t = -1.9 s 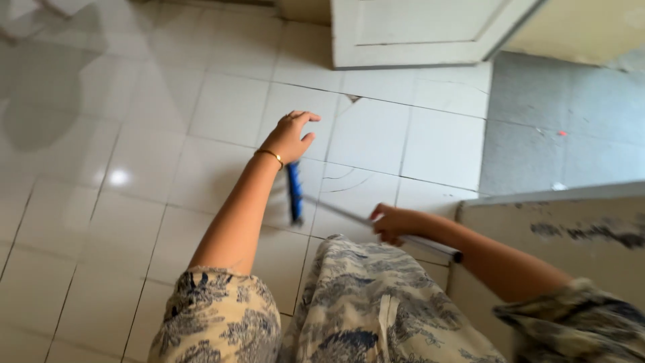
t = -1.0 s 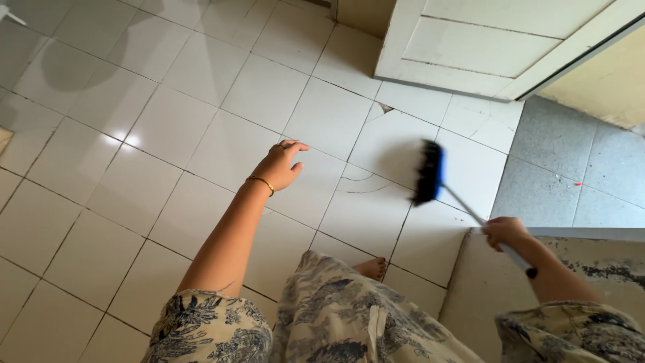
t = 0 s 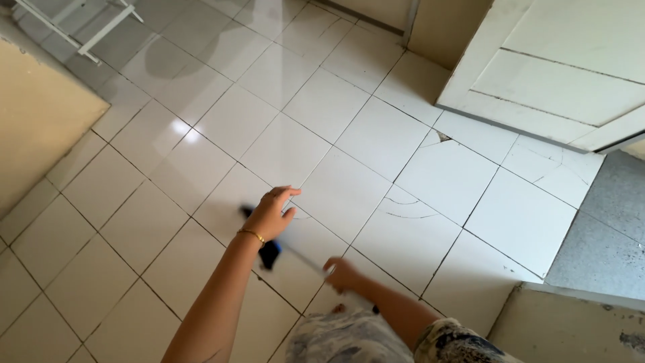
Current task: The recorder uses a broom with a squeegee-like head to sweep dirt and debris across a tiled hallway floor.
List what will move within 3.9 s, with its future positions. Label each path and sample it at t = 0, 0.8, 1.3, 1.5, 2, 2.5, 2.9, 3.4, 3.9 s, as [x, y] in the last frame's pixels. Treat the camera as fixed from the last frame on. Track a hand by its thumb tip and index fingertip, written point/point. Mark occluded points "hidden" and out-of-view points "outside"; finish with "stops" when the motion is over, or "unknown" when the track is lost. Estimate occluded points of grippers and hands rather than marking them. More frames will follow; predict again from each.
blue broom with black bristles and gray handle: [300, 258] [578, 267] [381, 255] [306, 299] [361, 273] [537, 277] [506, 294] [301, 354] outside
left hand: [293, 209]/[299, 193] [403, 192]/[412, 179] [372, 203]/[380, 186] [329, 221]/[335, 204] [304, 244]/[308, 228] [385, 227]/[395, 211] [368, 243]/[378, 225] [339, 293]/[348, 273] [400, 336]/[411, 313]
right hand: [325, 280]/[325, 272] [580, 305]/[586, 302] [434, 292]/[428, 280] [342, 320]/[335, 306] [404, 302]/[403, 295] [562, 323]/[564, 322] [515, 362]/[523, 347] outside outside

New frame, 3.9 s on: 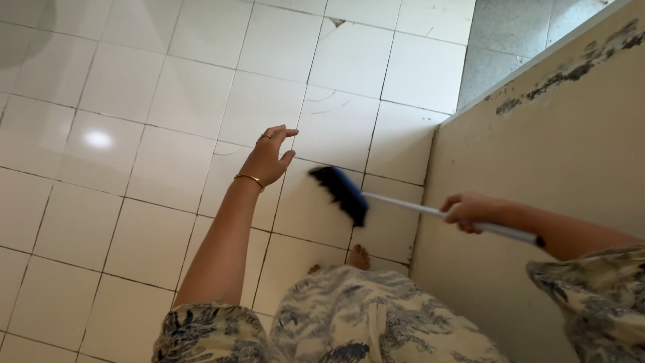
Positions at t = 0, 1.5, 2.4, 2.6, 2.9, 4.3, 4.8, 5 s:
blue broom with black bristles and gray handle: [395, 203] [260, 134] [148, 138] [180, 93] [252, 12] [365, 18] [435, 19] outside
left hand: [292, 154]/[296, 133] [185, 139]/[184, 116] [75, 72]/[68, 56] [91, 38]/[87, 22] outside outside outside outside
right hand: [447, 220]/[444, 216] [300, 154]/[307, 146] [180, 134]/[185, 133] [202, 102]/[205, 99] [274, 28]/[276, 33] [376, 44]/[379, 47] [427, 50]/[434, 50] [375, 11]/[383, 12]

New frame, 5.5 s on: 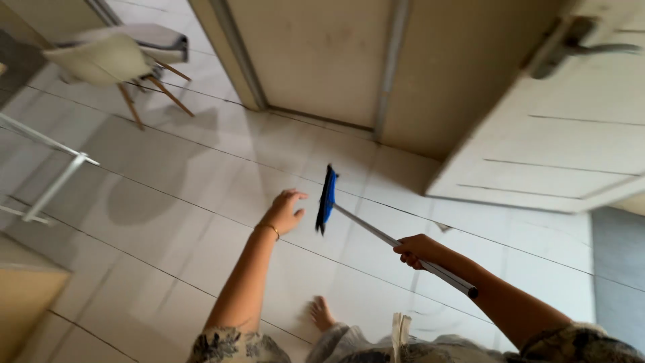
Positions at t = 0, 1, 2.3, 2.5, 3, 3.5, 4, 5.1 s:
blue broom with black bristles and gray handle: [367, 226] [268, 145] [347, 148] [302, 127] [399, 191] [438, 196] [468, 220] [454, 90]
white paneled door with metal handle: [564, 121] [564, 121] [564, 121] [564, 121] [564, 121] [564, 121] [564, 121] outside
left hand: [303, 211]/[305, 198] [250, 123]/[253, 113] [331, 77]/[342, 74] [330, 75]/[341, 72] [371, 98]/[382, 95] [422, 100]/[435, 98] [468, 82]/[484, 77] [579, 42]/[607, 42]
right hand: [394, 244]/[398, 248] [284, 160]/[288, 158] [337, 164]/[347, 168] [305, 146]/[311, 150] [395, 219]/[400, 223] [434, 225]/[437, 230] [450, 237]/[458, 242] [462, 105]/[457, 108]

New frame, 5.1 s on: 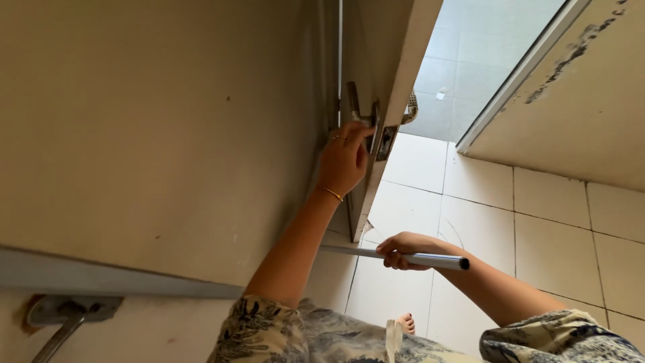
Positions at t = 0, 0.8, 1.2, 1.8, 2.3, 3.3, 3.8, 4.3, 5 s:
blue broom with black bristles and gray handle: [353, 251] [375, 215] [342, 182] [330, 146] [337, 163] [354, 246] [417, 262] [348, 282] [336, 289]
white paneled door with metal handle: [381, 91] [411, 89] stops
left hand: [361, 149]/[371, 132] [320, 186]/[327, 159] [295, 192]/[295, 170] [300, 187]/[300, 170] [299, 193]/[300, 176] [309, 276]/[310, 254] [340, 260]/[341, 239] [312, 312]/[311, 290] [301, 306]/[303, 284]
right hand: [379, 246]/[384, 252] [396, 224]/[404, 228] [354, 197]/[359, 202] [338, 177]/[342, 171] [353, 192]/[355, 198] [396, 275]/[398, 276] [489, 277]/[483, 279] [406, 308]/[393, 301] [394, 309]/[381, 301]

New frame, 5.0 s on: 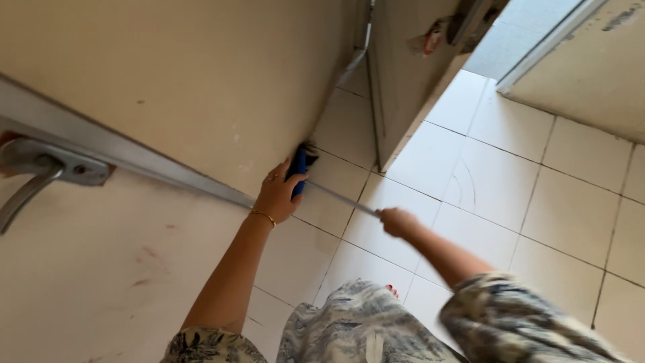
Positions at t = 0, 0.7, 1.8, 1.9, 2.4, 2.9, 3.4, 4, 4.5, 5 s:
blue broom with black bristles and gray handle: [337, 196] [450, 234] [458, 221] [456, 220] [447, 216] [454, 218] [467, 208] [397, 343] [377, 355] [442, 186]
white paneled door with metal handle: [415, 66] [419, 50] [390, 13] [383, 10] [339, 15] [326, 15] [346, 72] stops
left hand: [300, 197]/[304, 177] [448, 86]/[475, 75] [411, 55]/[416, 42] [392, 56]/[398, 43] [308, 68]/[325, 31] [305, 98]/[311, 82] [364, 214]/[364, 197] [352, 323]/[344, 302] outside/[333, 359] [365, 323]/[359, 301]
right hand: [389, 219]/[378, 212] [527, 274]/[519, 267] [510, 245]/[503, 244] [510, 243]/[502, 244] [500, 237]/[493, 238] [515, 238]/[507, 239] [524, 213]/[536, 223] [456, 328]/[442, 323] [424, 343]/[419, 338] [499, 203]/[491, 201]

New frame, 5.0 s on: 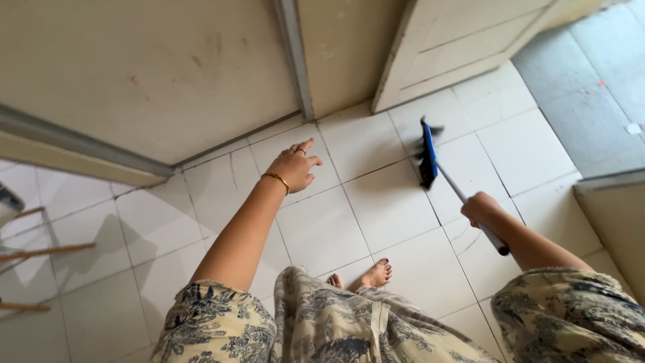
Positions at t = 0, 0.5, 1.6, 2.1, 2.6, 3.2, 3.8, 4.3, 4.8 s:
blue broom with black bristles and gray handle: [448, 180] [344, 235] [617, 131] [537, 205] outside [523, 141] outside [584, 135] outside
left hand: [310, 178]/[319, 165] [363, 179]/[372, 167] [536, 142]/[534, 132] [590, 136]/[595, 127] [558, 117]/[566, 107] [575, 71]/[580, 64] [582, 68]/[584, 61] [622, 67]/[626, 61] [606, 73]/[609, 63]
right hand: [480, 226]/[475, 220] [381, 256]/[375, 252] [625, 166]/[616, 167] [579, 236]/[564, 230] outside [554, 169]/[541, 165] outside [629, 158]/[611, 158] outside

